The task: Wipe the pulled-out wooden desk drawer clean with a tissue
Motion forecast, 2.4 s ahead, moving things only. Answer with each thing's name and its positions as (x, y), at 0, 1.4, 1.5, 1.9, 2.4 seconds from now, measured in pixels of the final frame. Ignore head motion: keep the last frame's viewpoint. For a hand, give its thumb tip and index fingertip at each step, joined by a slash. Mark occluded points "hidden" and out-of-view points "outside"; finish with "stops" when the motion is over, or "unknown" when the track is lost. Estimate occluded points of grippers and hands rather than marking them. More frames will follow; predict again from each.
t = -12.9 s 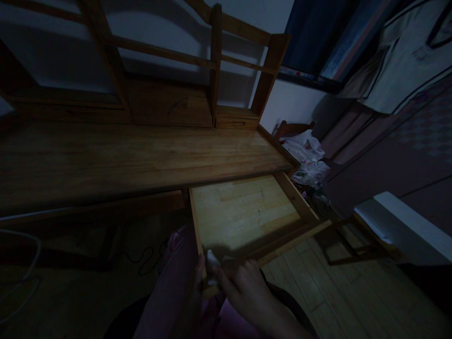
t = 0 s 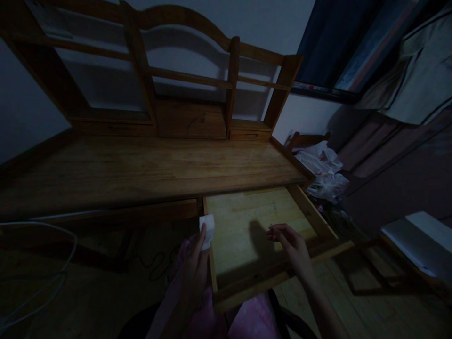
white tissue: (206, 230) (180, 230) (185, 225) (208, 223) (212, 245)
left hand: (205, 243)/(202, 226) (185, 247)/(180, 232) (186, 239)/(187, 225) (207, 238)/(212, 226) (207, 270)/(211, 247)

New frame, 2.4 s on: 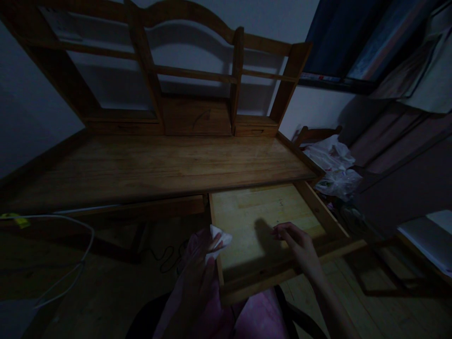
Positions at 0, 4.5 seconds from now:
white tissue: (218, 241) (229, 234)
left hand: (214, 264)/(218, 243) (229, 237)/(230, 229)

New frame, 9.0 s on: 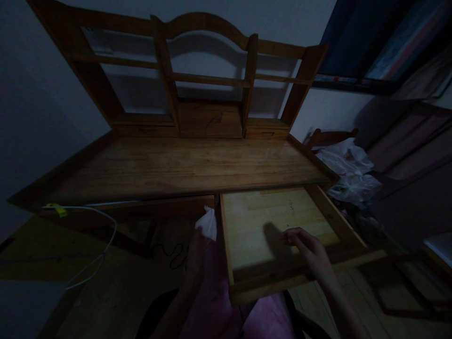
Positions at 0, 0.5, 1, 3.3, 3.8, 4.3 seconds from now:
white tissue: hidden (216, 233) (204, 228) hidden (209, 226) (216, 226)

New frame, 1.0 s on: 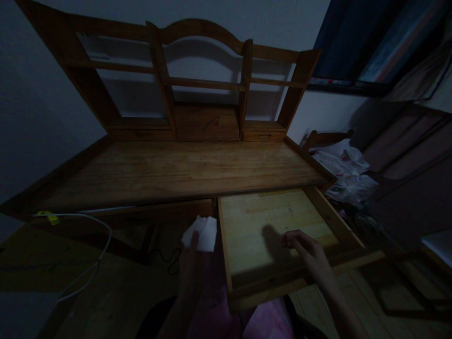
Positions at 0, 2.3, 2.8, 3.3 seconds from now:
white tissue: (201, 234) hidden (207, 231) (214, 230)

